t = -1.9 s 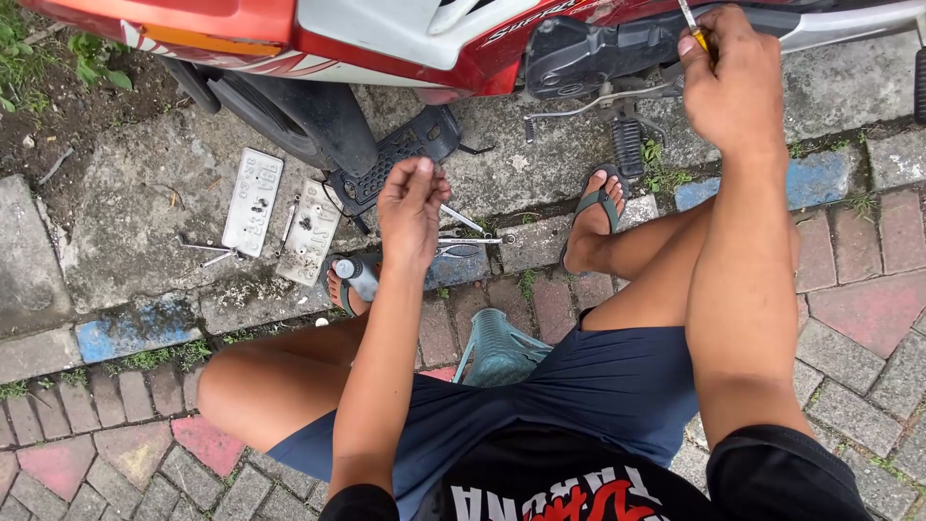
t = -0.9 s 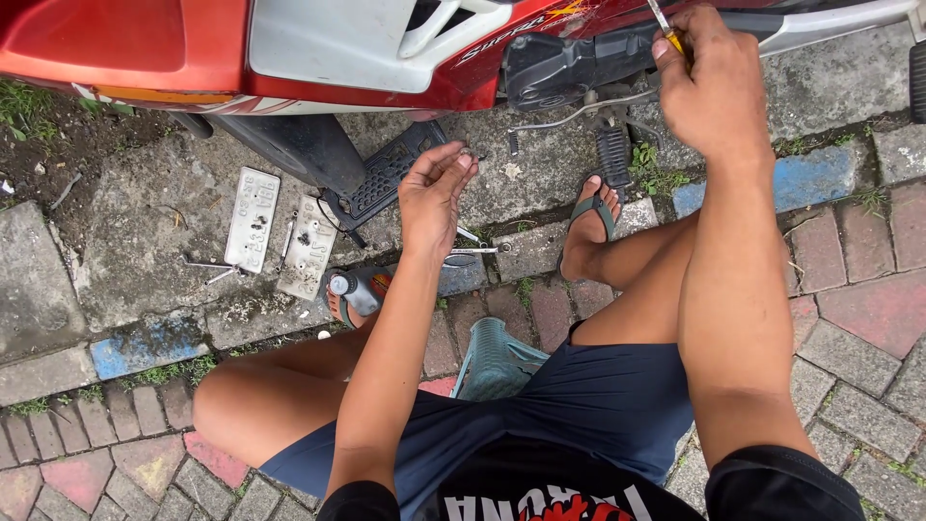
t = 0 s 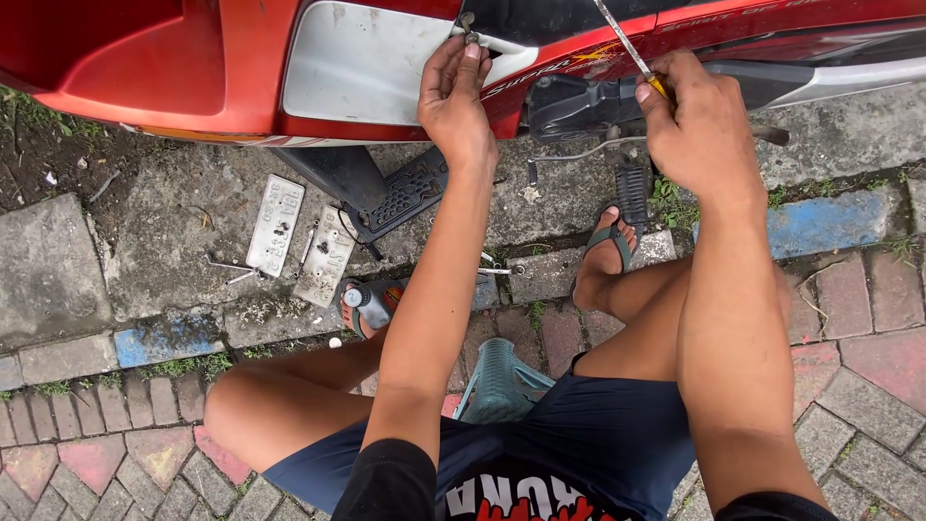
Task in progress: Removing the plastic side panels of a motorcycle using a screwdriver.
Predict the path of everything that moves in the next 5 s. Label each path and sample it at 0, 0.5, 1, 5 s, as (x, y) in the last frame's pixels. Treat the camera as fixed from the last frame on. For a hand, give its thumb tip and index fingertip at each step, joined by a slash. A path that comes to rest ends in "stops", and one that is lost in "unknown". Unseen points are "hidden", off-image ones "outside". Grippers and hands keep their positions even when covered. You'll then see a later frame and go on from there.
yellow-handled screwdriver: (647, 74) (642, 79) (618, 98) (618, 111)
left hand: (471, 52)/(459, 38) (474, 43)/(461, 32) (469, 43)/(461, 38) (392, 88)/(383, 76)
right hand: (650, 90)/(654, 81) (644, 97)/(651, 84) (622, 116)/(628, 101) (622, 125)/(626, 114)

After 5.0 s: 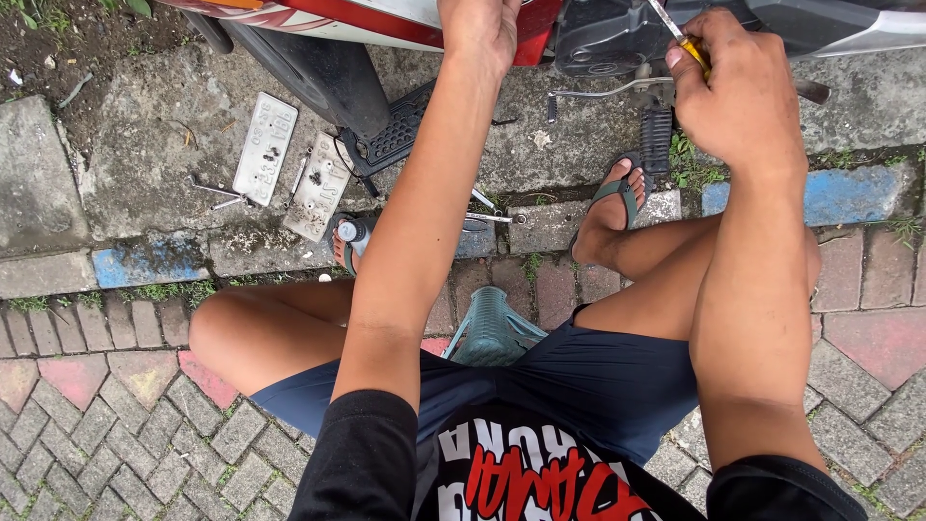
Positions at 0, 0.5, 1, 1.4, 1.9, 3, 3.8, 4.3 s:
yellow-handled screwdriver: (680, 38) (682, 40) (686, 40) (712, 34) (648, 103) (670, 130) (681, 100) (690, 63)
right hand: (682, 54)/(688, 42) (684, 55)/(689, 43) (687, 57)/(691, 42) (708, 49)/(714, 40) (661, 127)/(673, 106) (687, 152)/(691, 128) (694, 121)/(704, 106) (698, 85)/(708, 80)

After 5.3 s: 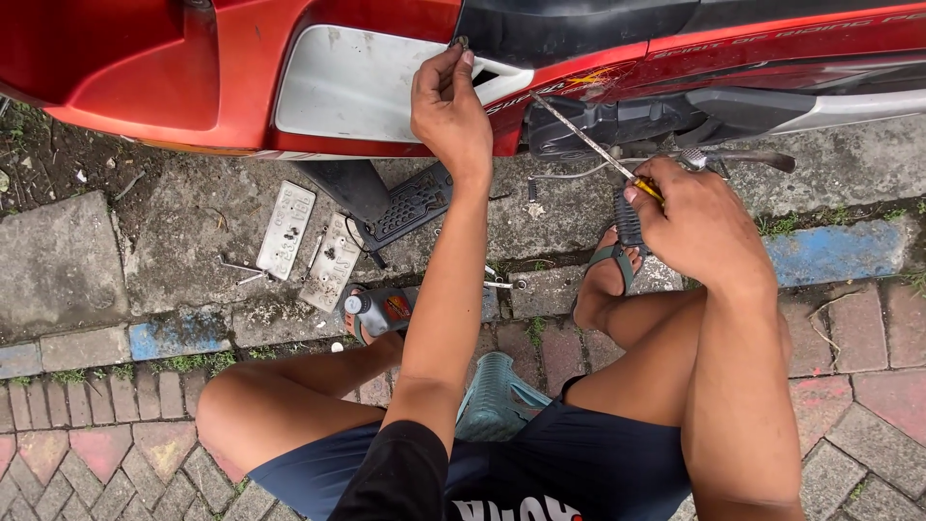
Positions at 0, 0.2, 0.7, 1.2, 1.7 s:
yellow-handled screwdriver: (628, 175) (626, 177) (618, 177) (572, 165) (555, 153)
left hand: (463, 57)/(461, 50) (461, 61)/(456, 52) (464, 48)/(440, 56) (456, 46)/(431, 44) (445, 50)/(429, 44)
right hand: (635, 194)/(647, 186) (634, 195)/(645, 189) (628, 198)/(636, 190) (576, 181)/(586, 173) (556, 170)/(571, 157)

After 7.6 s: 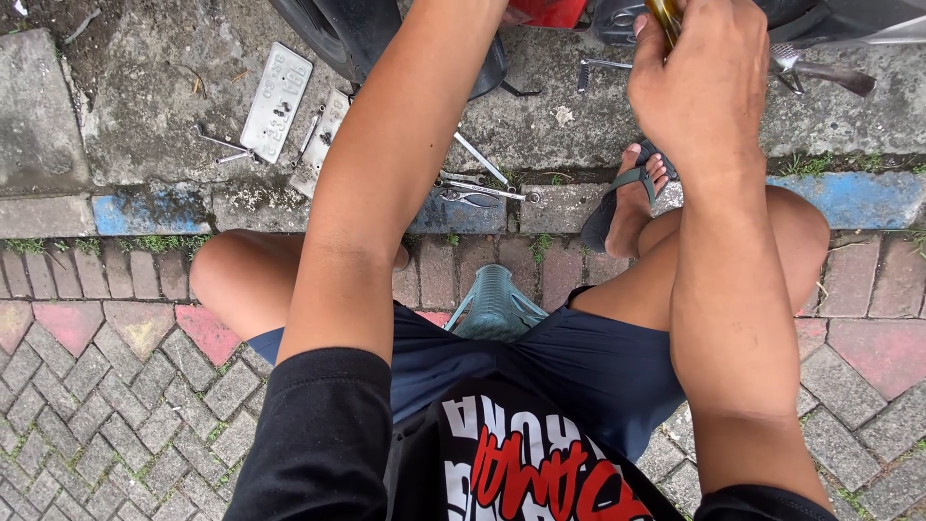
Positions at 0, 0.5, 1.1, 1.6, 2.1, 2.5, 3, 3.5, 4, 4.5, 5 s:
yellow-handled screwdriver: (660, 4) (676, 5) outside (640, 8) (631, 15) (612, 15) (613, 8) (606, 14) (615, 18) (626, 8) (629, 5)
right hand: (653, 18)/(676, 2) (678, 39)/outside (667, 35)/outside (624, 54)/(665, 11) (625, 29)/(636, 18) (616, 32)/(616, 24) (625, 16)/(615, 34) (586, 93)/(627, 114) (597, 101)/(652, 80) (617, 88)/(666, 73) (620, 80)/(671, 70)

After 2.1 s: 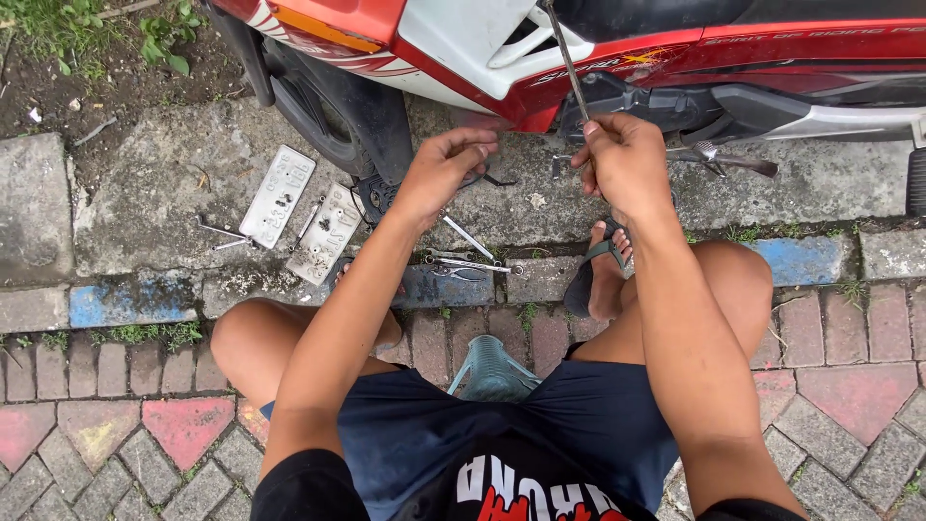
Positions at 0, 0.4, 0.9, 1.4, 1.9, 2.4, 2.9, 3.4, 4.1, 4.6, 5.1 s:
left hand: (486, 151)/(497, 133) (517, 146)/(525, 122) (572, 85)/(579, 87) (568, 82)/(572, 85) (574, 84)/(585, 92) (583, 81)/(590, 84) (580, 80)/(589, 83) (594, 81)/(599, 85) (580, 84)/(593, 81) (581, 85)/(594, 83) (575, 73)/(592, 75)
right hand: (584, 127)/(589, 121) (577, 130)/(576, 125) (583, 119)/(577, 131) (562, 170)/(593, 185) (570, 176)/(609, 160) (584, 166)/(618, 154) (585, 161)/(621, 153) (597, 163)/(634, 137) (605, 140)/(616, 137) (598, 144)/(622, 142) (593, 142)/(626, 148)

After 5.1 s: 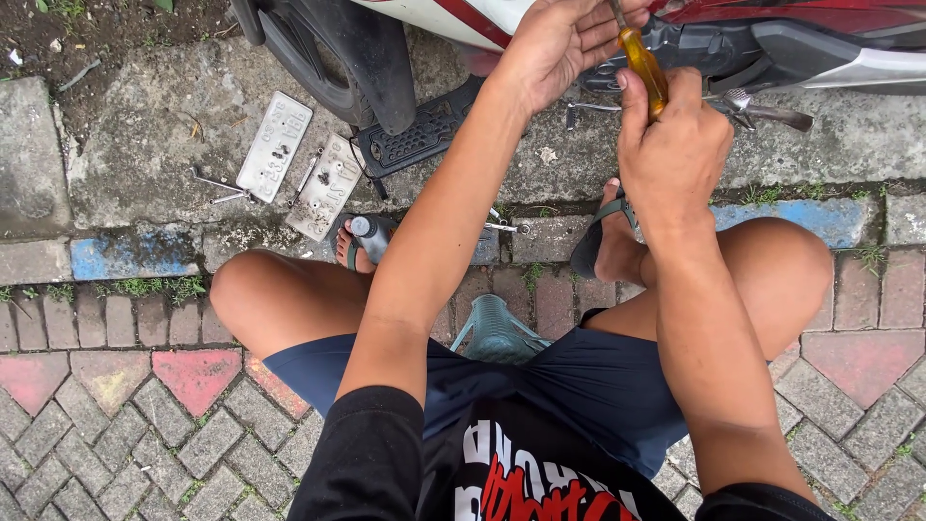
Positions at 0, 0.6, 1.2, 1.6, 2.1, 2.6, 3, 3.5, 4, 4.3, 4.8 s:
left hand: outside outside outside outside outside outside (620, 15)/(648, 12) (629, 25)/(646, 25) (633, 38)/(654, 29) (632, 32)/(649, 37) (589, 53)/(598, 42)
right hand: (626, 75)/(664, 83) (615, 79)/(666, 61) (629, 75)/(650, 70) (623, 97)/(657, 71) (625, 86)/(663, 71) (627, 89)/(666, 82) (665, 61)/(626, 86) (634, 94)/(660, 88) (674, 54)/(627, 85) (627, 79)/(649, 80) (651, 52)/(616, 76)

